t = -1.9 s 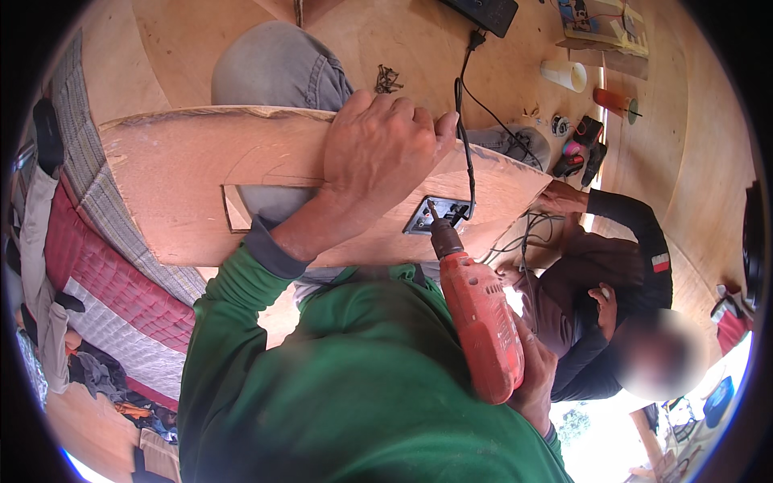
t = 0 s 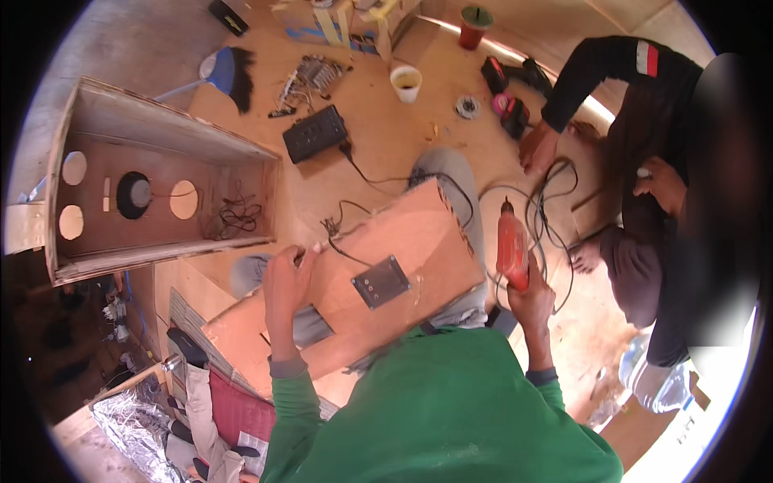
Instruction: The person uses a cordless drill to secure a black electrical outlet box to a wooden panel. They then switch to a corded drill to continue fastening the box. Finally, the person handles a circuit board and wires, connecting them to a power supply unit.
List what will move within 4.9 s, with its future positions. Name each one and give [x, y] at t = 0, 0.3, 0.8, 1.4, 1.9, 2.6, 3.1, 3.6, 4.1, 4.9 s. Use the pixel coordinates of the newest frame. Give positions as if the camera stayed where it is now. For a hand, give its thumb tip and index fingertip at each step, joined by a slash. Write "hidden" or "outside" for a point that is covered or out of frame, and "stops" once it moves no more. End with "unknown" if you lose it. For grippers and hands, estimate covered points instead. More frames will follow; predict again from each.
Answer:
red corded drill: [512, 248] [505, 248] [509, 249] [508, 234] [506, 246] [487, 259] stops
plywood panel with black socket plate: [350, 293] [343, 289] [342, 297] [342, 297] [342, 297] [333, 297] [337, 295] [334, 292] [326, 297] [317, 302]
black power cord with plug: [393, 180] [393, 180] [393, 180] [393, 180] [393, 180] [393, 180] [393, 180] [393, 180] [402, 148] [479, 369]
left hand: [318, 243]/[306, 257] [309, 234]/[300, 246] [232, 265]/[233, 265] [394, 353]/[415, 315] [268, 221]/[269, 224] [295, 228]/[288, 231] [296, 228]/[288, 231] [315, 241]/[308, 256] [319, 255]/[307, 267] [444, 313]/[455, 278]
right hand: [515, 280]/[531, 248] [513, 276]/[524, 249] [517, 274]/[528, 250] [513, 281]/[523, 252] [510, 288]/[524, 254] [463, 223]/[473, 207] [459, 225]/[470, 208] [473, 202]/[477, 202] [465, 106]/[465, 98] unknown

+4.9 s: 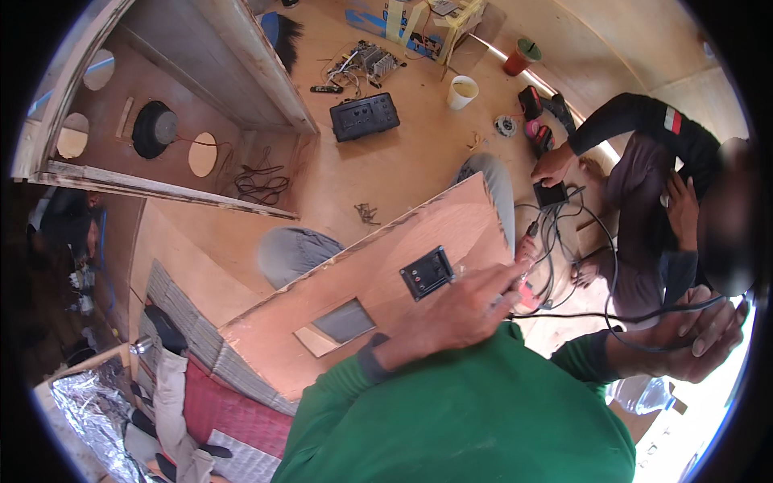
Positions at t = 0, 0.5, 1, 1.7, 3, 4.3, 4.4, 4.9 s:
plywood panel with black socket plate: [380, 290] [380, 290] [380, 290] [380, 290] [388, 280] [401, 266] stops
black power cord with plug: [604, 316] [548, 373] [492, 311] [502, 257] stops
black plastic control box: [365, 117] [365, 117] [365, 117] [365, 117] [362, 117] [372, 128] [368, 132] [382, 138]
left hand: [514, 301]/[522, 271] [505, 346]/[496, 340] [516, 324]/[517, 318] [411, 300]/[183, 438] [243, 286]/[237, 278] [337, 170]/[318, 160] [341, 146]/[323, 143] [335, 102]/[332, 96]
right hand: [727, 336]/[733, 304] [552, 296]/[554, 296] [508, 321]/[513, 316] [463, 341]/[717, 276] [394, 153]/[384, 109] [373, 131]/[376, 103] [365, 141]/[370, 107] [388, 167]/[375, 121]

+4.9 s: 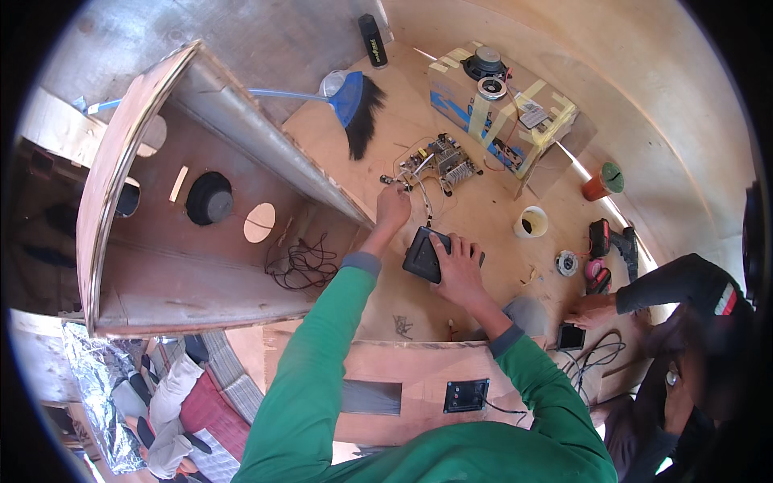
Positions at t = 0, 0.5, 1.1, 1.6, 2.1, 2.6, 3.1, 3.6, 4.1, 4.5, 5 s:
narrow black circuit strip: [394, 182] [397, 174] [401, 180] [402, 182] [411, 196] [408, 191] [398, 169] stops
white and black connector wires: [426, 203] [426, 203] [426, 203] [426, 203] [426, 203] [426, 203] [426, 203] [426, 203] [404, 182] stops
left hand: [403, 196]/[402, 187] [401, 178]/[393, 170] [400, 175]/[394, 171] [403, 177]/[394, 174] [415, 190]/[408, 185] [405, 187]/[402, 185] [396, 168]/[392, 166] [412, 191]/[399, 177] [419, 197]/[406, 177] [423, 203]/[413, 183] [422, 201]/[414, 182]
right hand: [436, 285]/[435, 236] [437, 283]/[434, 235] [440, 284]/[436, 238] [443, 284]/[437, 241] [450, 288]/[445, 242] [451, 291]/[446, 242] [450, 291]/[447, 243] [447, 280]/[449, 240] [418, 192]/[425, 180] [421, 192]/[425, 185] [422, 193]/[428, 188]

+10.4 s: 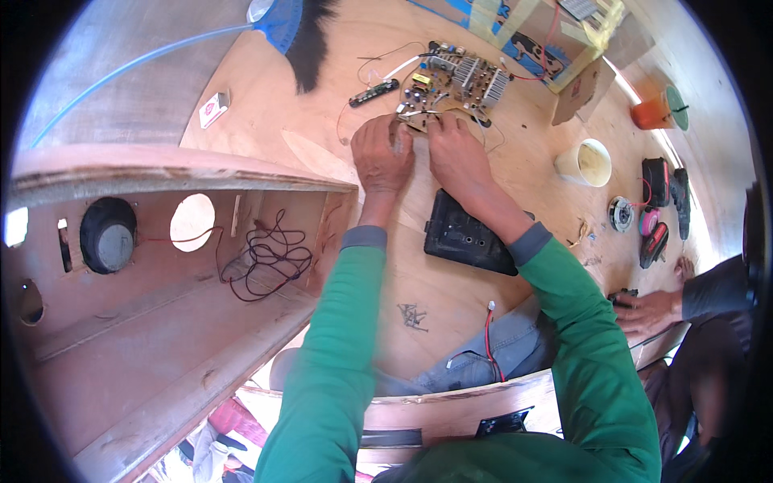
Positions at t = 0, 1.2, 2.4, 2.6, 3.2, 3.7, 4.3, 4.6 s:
white and black connector wires: [425, 114] [417, 114] [434, 118] [437, 119] [432, 118] [442, 117] [443, 124] [443, 125]
left hand: [405, 130]/[393, 115] [393, 122]/[385, 122] [396, 125]/[384, 118] [395, 133]/[388, 119] [406, 131]/[401, 122] [411, 128]/[407, 123] stops
right hand: [438, 144]/[438, 133] [428, 138]/[428, 133] [419, 159]/[421, 129] [421, 164]/[421, 149] [424, 135]/[429, 136] [441, 130]/[444, 133] [461, 143]/[453, 129] [461, 140]/[453, 132]

